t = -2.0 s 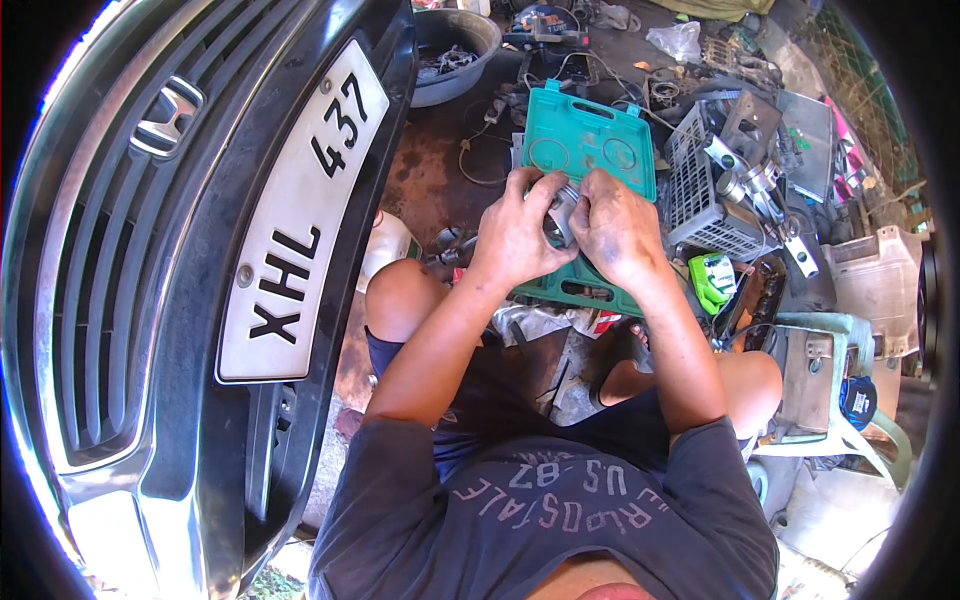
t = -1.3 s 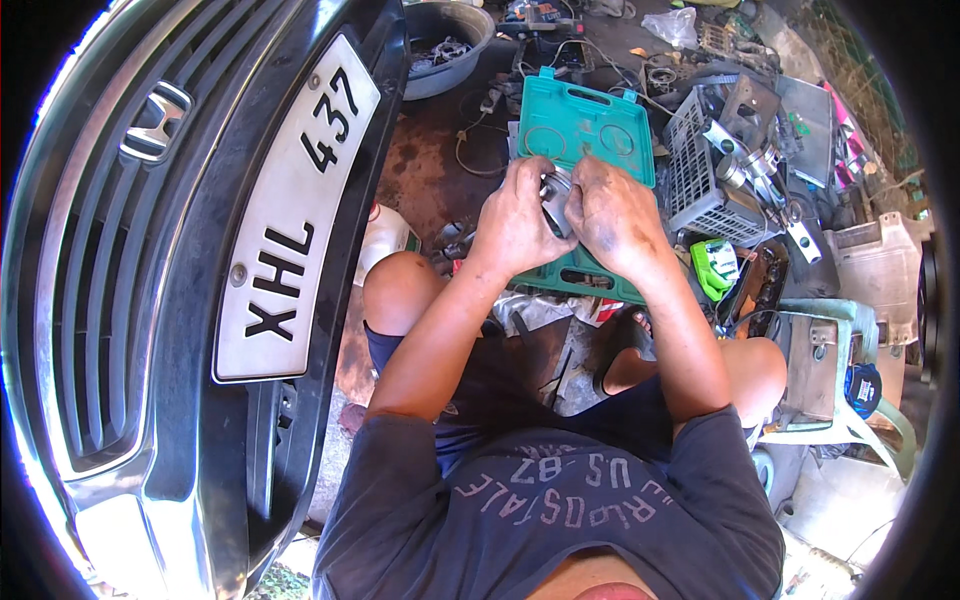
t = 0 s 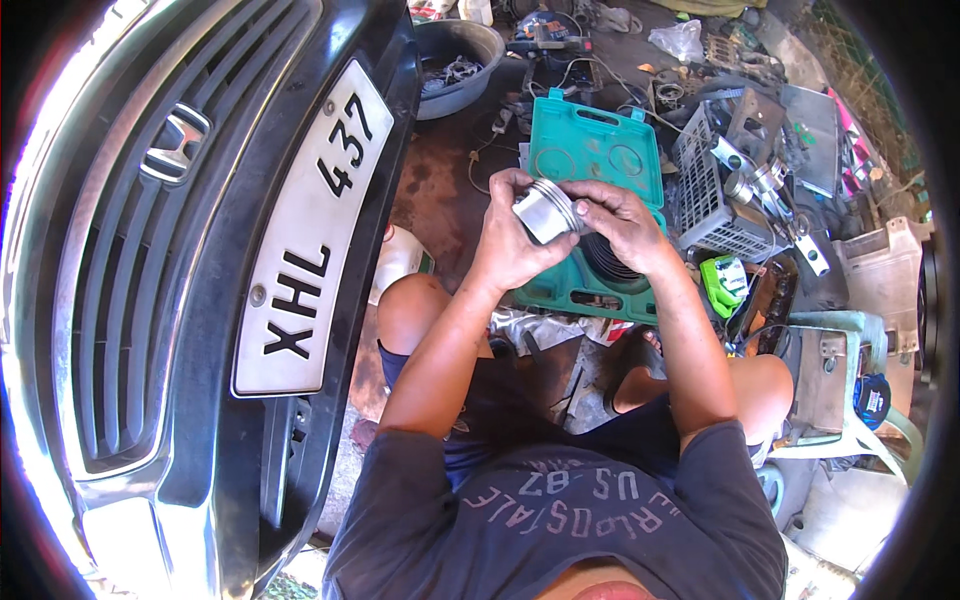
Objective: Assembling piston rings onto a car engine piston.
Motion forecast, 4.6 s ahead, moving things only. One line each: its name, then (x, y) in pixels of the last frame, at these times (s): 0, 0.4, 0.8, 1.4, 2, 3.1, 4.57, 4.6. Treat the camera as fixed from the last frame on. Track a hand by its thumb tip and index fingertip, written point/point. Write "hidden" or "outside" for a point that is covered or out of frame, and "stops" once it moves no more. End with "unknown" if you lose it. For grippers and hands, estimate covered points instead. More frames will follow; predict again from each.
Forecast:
silver piston with connecting rod: (547, 211) (527, 205) (521, 204) (543, 235) (564, 288) (567, 278) (578, 261) (580, 262)
left hand: (571, 239)/(526, 182) (544, 216)/(518, 178) (493, 180)/(536, 192) (536, 221)/(555, 202) (552, 286)/(587, 265) (552, 274)/(587, 242) (579, 283)/(590, 223) (586, 291)/(592, 224)
right hand: (574, 207)/(555, 192) (568, 242)/(551, 192) (555, 243)/(543, 191) (578, 209)/(566, 190) (589, 267)/(584, 256) (612, 255)/(603, 241) (611, 231)/(607, 227) (609, 232)/(606, 229)

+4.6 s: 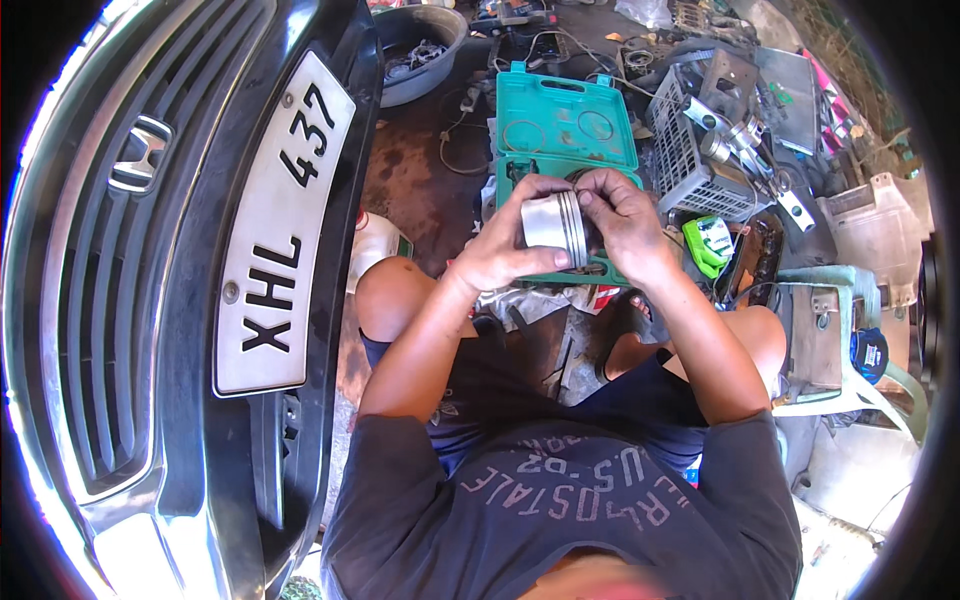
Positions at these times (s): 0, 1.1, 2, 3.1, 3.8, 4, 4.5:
silver piston with connecting rod: (554, 228) (552, 223) (541, 201) (538, 205) (558, 235) (563, 248) (566, 263)
thin dark piston ring: (579, 225) (572, 241) (567, 230) (565, 209) (582, 241) (577, 253) (575, 251)
left hand: (562, 256)/(563, 189) (542, 207)/(565, 181) (540, 215)/(530, 162) (566, 227)/(537, 169) (577, 252)/(554, 185) (578, 260)/(569, 197) (574, 262)/(579, 212)
right hand: (581, 196)/(578, 193) (579, 222)/(583, 209) (577, 224)/(586, 223) (582, 236)/(593, 219) (584, 243)/(572, 208) (583, 239)/(580, 230) (583, 241)/(590, 234)

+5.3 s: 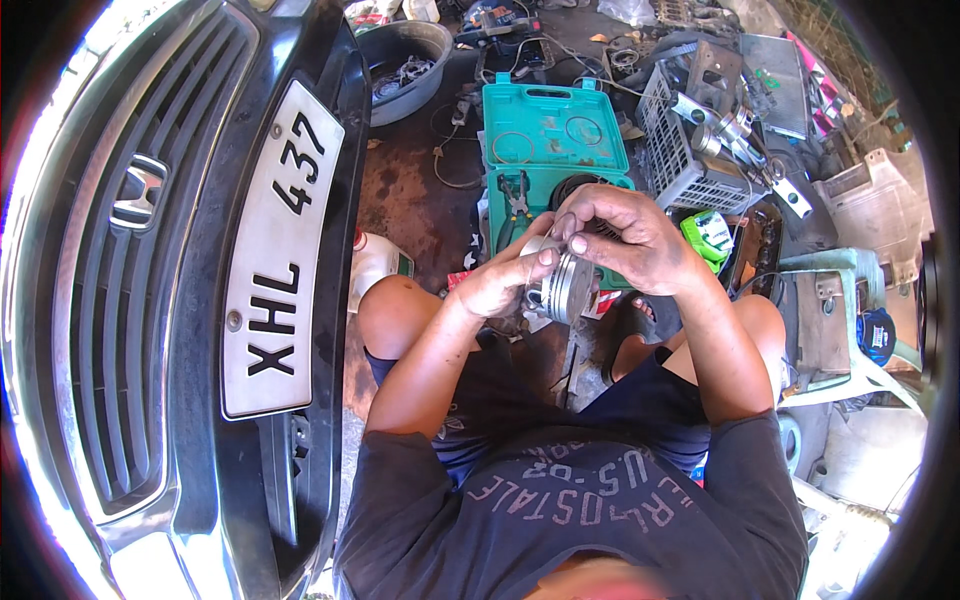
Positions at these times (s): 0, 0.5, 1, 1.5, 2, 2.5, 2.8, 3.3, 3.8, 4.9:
silver piston with connecting rod: (561, 282) (555, 278) (543, 236) (525, 218) (528, 222) (538, 230) (536, 233) (536, 237) (528, 232) (536, 257)
thin dark piston ring: (564, 270) (565, 277) (562, 233) (548, 214) (567, 214) (560, 222) (559, 225) (559, 230) (553, 225) (559, 249)
left hand: (550, 255)/(571, 215) (546, 240)/(571, 212) (568, 279)/(552, 188) (558, 248)/(510, 177) (539, 244)/(525, 179) (527, 237)/(540, 187) (538, 249)/(541, 191) (549, 245)/(545, 196) (530, 231)/(533, 195) (537, 265)/(552, 219)
right hand: (569, 245)/(576, 241) (570, 266)/(557, 251) (577, 275)/(563, 261) (566, 255)/(571, 270) (585, 211)/(587, 209) (572, 213)/(572, 205) (572, 208)/(570, 201) (566, 207)/(565, 201) (561, 212)/(562, 213) (576, 225)/(572, 209)

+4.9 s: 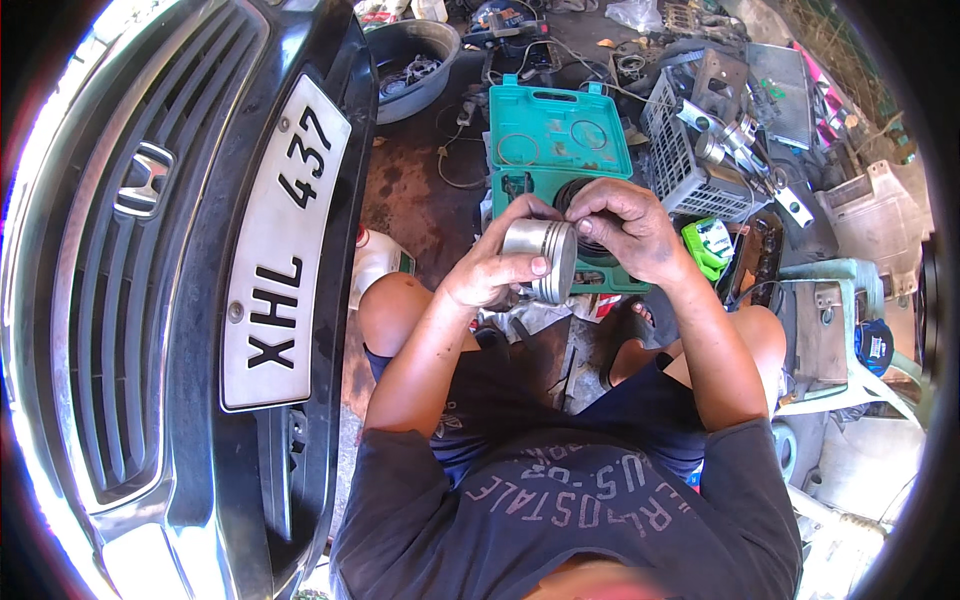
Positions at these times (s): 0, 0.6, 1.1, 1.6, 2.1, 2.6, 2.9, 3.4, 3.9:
silver piston with connecting rod: (540, 258) (548, 285) (547, 291) (548, 293) (552, 294) (552, 292) (546, 274) (551, 255) (546, 239)
thin dark piston ring: (562, 250) (559, 278) (560, 288) (562, 290) (566, 293) (565, 292) (560, 275) hidden hidden
left hand: (541, 266)/(556, 221) (526, 285)/(567, 241) (534, 310)/(560, 249) (549, 319)/(574, 257) (558, 319)/(580, 261) (553, 319)/(583, 260) (557, 303)/(568, 240) (566, 298)/(557, 216) (558, 245)/(561, 208)
right hand: (580, 227)/(576, 211) (587, 252)/(586, 252) (582, 263)/(582, 259) (589, 267)/(587, 258) (586, 265)/(586, 257) (592, 268)/(586, 263) (591, 287)/(581, 242) (569, 295)/(569, 217) (569, 281)/(563, 192)

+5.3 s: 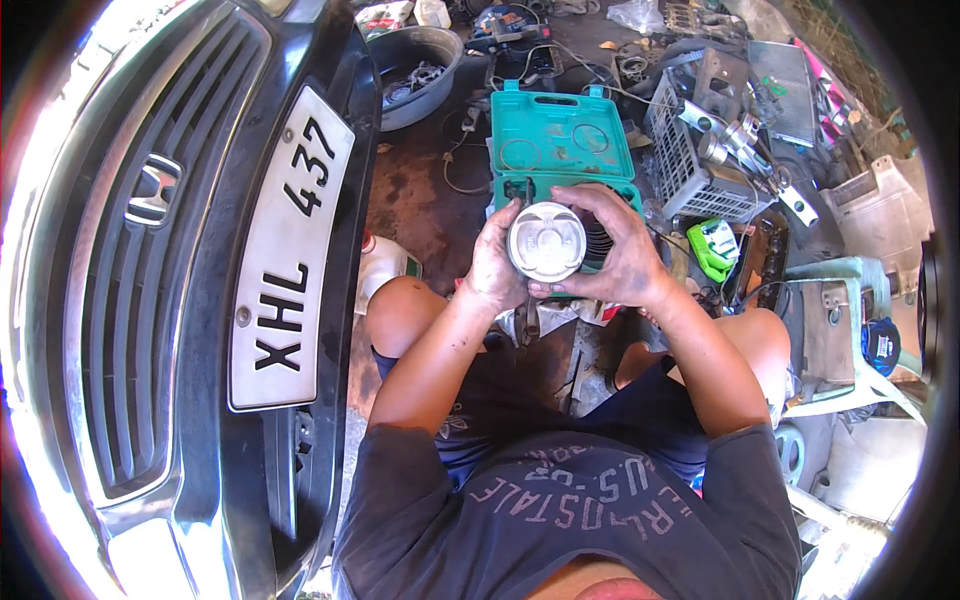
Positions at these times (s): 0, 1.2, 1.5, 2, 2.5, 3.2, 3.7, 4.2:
silver piston with connecting rod: (546, 243) (565, 276) (554, 254) (502, 209) (505, 208) (534, 250) (555, 258) (551, 266)
gray metal piston ring: (590, 139) (590, 139) (590, 139) (592, 138) (587, 132) (590, 200) (586, 209) (594, 218)
left hand: (504, 197)/(561, 206) (554, 294)/(580, 228) (571, 285)/(574, 222) (523, 209)/(500, 187) (461, 179)/(513, 186) (477, 192)/(568, 211) (517, 195)/(590, 220) (523, 202)/(584, 227)
right hand: (561, 283)/(561, 191) (572, 305)/(570, 238) (626, 209)/(629, 168) (595, 155)/(600, 152) (608, 129)/(610, 125) (613, 169)/(607, 174) (606, 179)/(596, 171) (604, 197)/(587, 192)

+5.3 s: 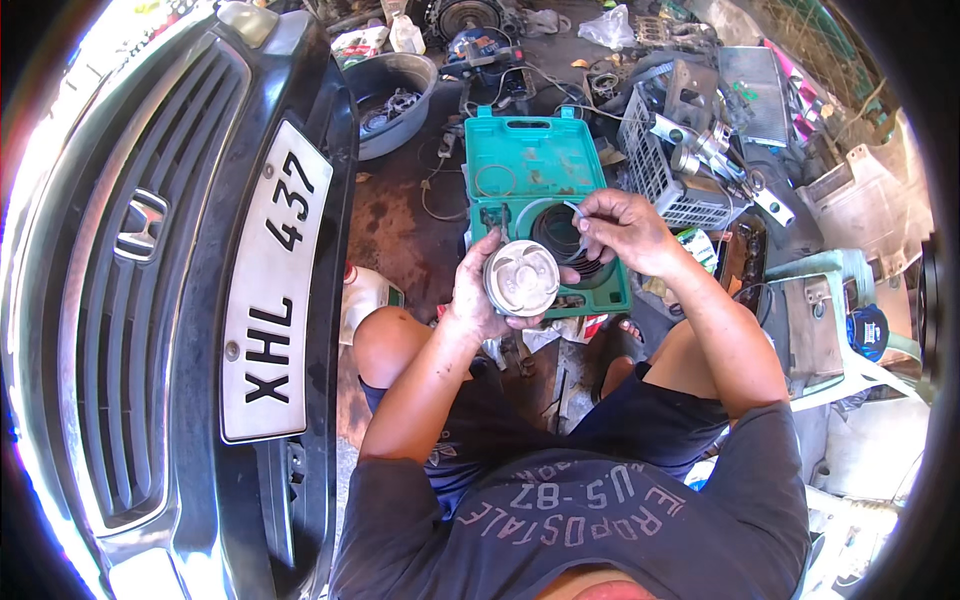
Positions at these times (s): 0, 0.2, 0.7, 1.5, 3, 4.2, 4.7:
silver piston with connecting rod: (522, 279) (532, 287) (525, 266) (536, 269) (541, 274) (521, 259) (520, 271)
gray metal piston ring: (550, 234) (556, 238) (592, 242) (560, 262) (545, 273) (545, 257) (544, 272)
left hand: (486, 225)/(556, 250) (503, 232)/(558, 252) (486, 218)/(541, 246) (538, 262)/(535, 236) (511, 255)/(548, 247) (538, 275)/(523, 220) (534, 276)/(530, 233)
right hand: (581, 228)/(576, 225) (577, 218)/(578, 222) (592, 211)/(583, 216) (560, 242)/(550, 235) (554, 244)/(551, 238) (553, 244)/(549, 232) (551, 245)/(543, 238)

